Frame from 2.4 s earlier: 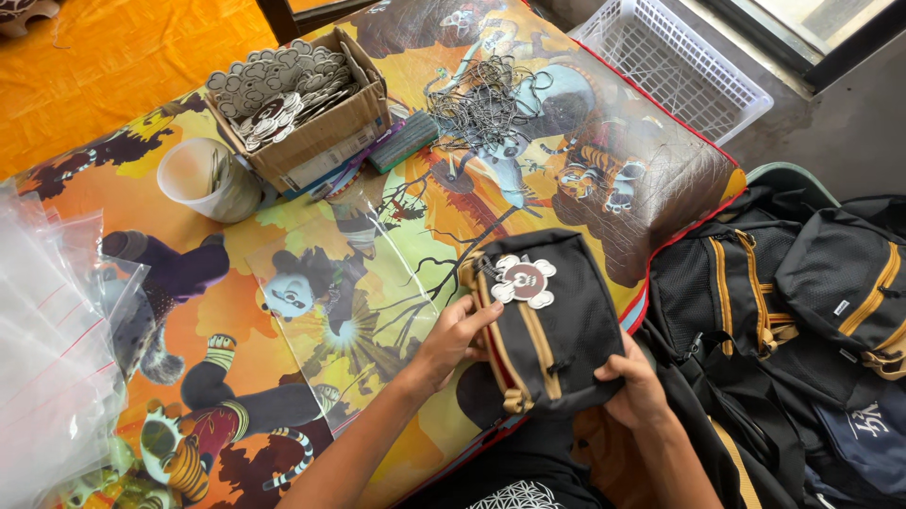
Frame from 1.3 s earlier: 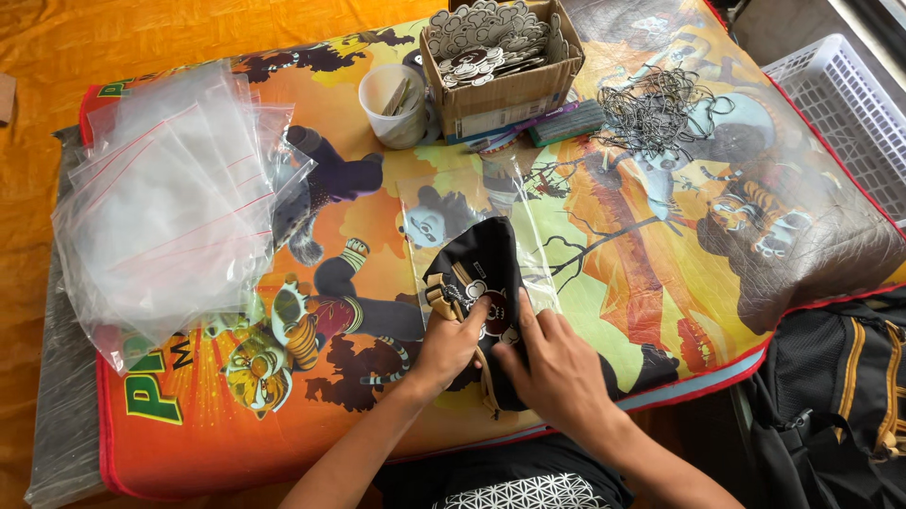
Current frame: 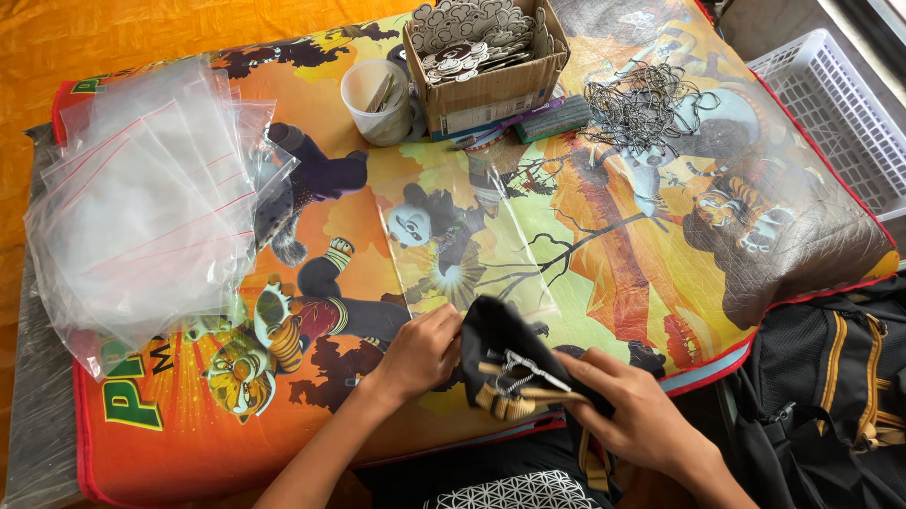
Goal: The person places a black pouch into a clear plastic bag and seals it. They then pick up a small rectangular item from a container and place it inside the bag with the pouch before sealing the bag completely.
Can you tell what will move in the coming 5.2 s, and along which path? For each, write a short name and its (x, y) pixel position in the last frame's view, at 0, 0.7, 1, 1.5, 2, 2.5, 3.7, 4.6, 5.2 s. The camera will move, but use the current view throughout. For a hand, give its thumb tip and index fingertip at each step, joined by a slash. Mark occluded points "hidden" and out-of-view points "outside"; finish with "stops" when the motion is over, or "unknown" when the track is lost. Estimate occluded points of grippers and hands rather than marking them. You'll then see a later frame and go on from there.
black pouch with tan zippers and bear tag: (521, 368) (522, 364) (529, 320) (507, 301) (500, 312) (491, 310) (477, 308) (461, 256) (464, 251)
clear plastic zip bag: (460, 240) (457, 231) (451, 244) (448, 231) (451, 240) (458, 235) (453, 242) (460, 268) (466, 271)
left hand: (463, 333)/(456, 338) (469, 300)/(466, 311) (501, 317)/(492, 325) (519, 309)/(512, 315) (510, 362)/(475, 315) (493, 324)/(489, 286) (484, 418)/(440, 312) (445, 345)/(437, 346) (450, 382)/(432, 346)
right hand: (571, 401)/(550, 355) (572, 385)/(549, 350) (563, 353)/(554, 310) (514, 317)/(534, 309) (553, 287)/(540, 264) (547, 300)/(547, 301) (517, 386)/(522, 274) (531, 327)/(533, 318) (527, 367)/(524, 327)

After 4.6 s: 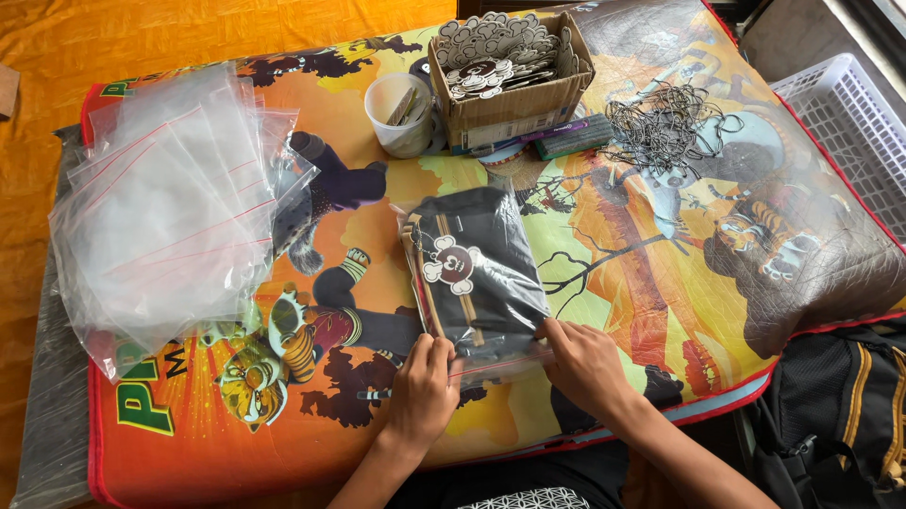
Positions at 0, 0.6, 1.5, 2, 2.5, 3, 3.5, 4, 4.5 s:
small rectangular brand sticker: hidden hidden hidden hidden hidden hidden hidden (413, 86) (550, 304)
left hand: (455, 361)/(447, 362) (460, 400)/(443, 362) (459, 260)/(464, 226) (459, 256)/(461, 225) (455, 255)/(456, 227) (454, 255)/(455, 227) (456, 256)/(457, 227) stops
right hand: (542, 345)/(545, 336) (537, 387)/(535, 346) (491, 300)/(500, 272) (441, 100)/(431, 102) (418, 94)/(422, 94) (412, 85)/(421, 93) (418, 103)/(419, 90) (420, 78)/(415, 63) (580, 315)/(569, 301)

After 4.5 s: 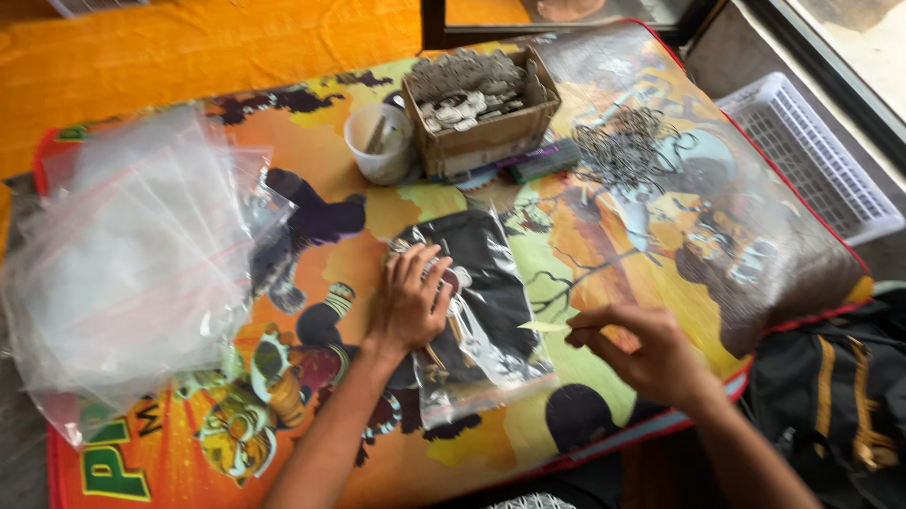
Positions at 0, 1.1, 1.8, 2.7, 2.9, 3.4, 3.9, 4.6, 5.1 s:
small rectangular brand sticker: (545, 327) (542, 413) hidden (487, 297) stops
left hand: (447, 285)/(449, 259) (494, 381)/(488, 381) (497, 390)/(497, 385) (466, 292)/(462, 290) stops
right hand: (577, 336)/(565, 323) (577, 424)/(570, 419) (485, 430)/(491, 363) (568, 380)/(562, 378) (568, 365)/(559, 366) (574, 355)/(572, 359) stops

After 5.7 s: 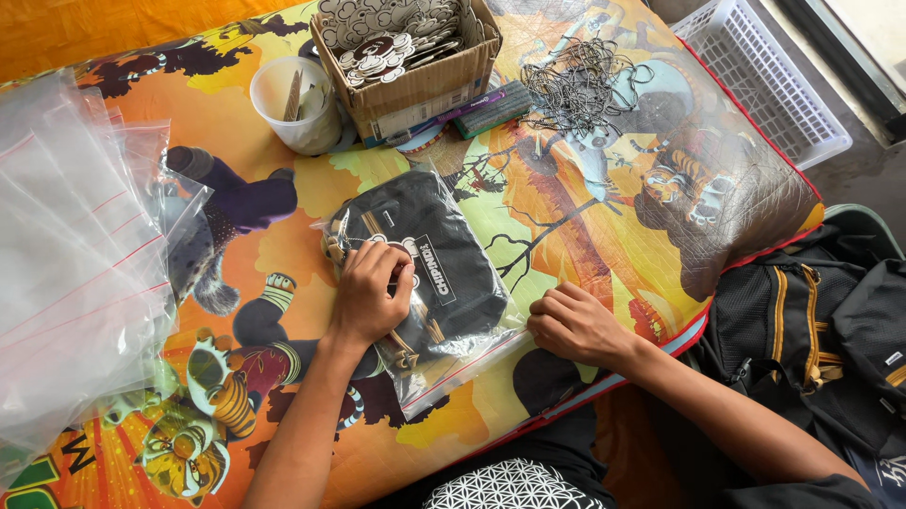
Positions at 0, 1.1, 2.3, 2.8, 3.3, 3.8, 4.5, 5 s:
left hand: (411, 265)/(407, 269) (411, 265)/(407, 270) (452, 320)/(459, 289) stops

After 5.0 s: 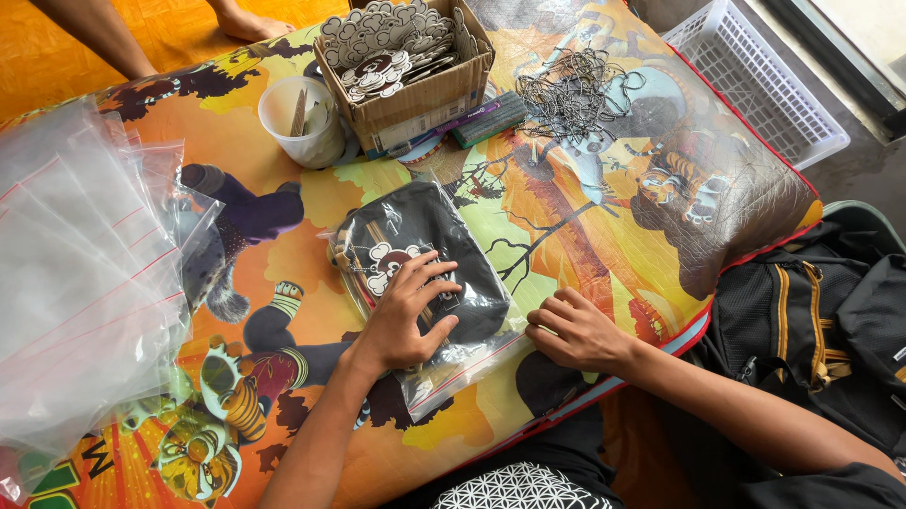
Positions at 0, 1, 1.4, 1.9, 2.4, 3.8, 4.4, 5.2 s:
right hand: (530, 333)/(531, 332) (530, 334)/(531, 333) (521, 338)/(526, 335) (518, 338)/(524, 335) (515, 340)/(517, 338) (498, 349)/(504, 347) (490, 354)/(498, 352) (482, 361)/(491, 357)

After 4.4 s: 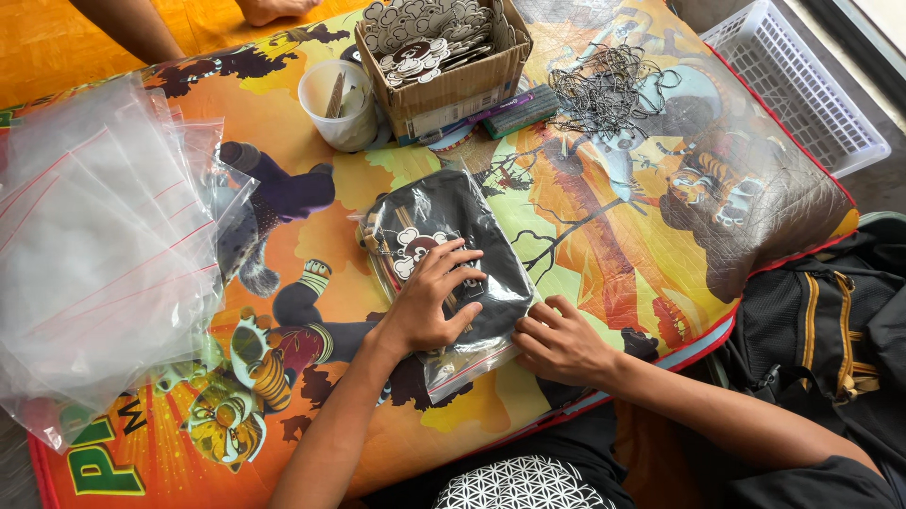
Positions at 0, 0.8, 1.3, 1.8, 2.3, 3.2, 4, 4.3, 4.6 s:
right hand: (513, 342)/(521, 340) (505, 348)/(514, 345) (498, 350)/(507, 348) (492, 352)/(502, 349) (494, 352)/(497, 351) (480, 364)/(483, 360) (473, 373)/(474, 367) (467, 374)/(470, 367) (464, 375)/(468, 368)

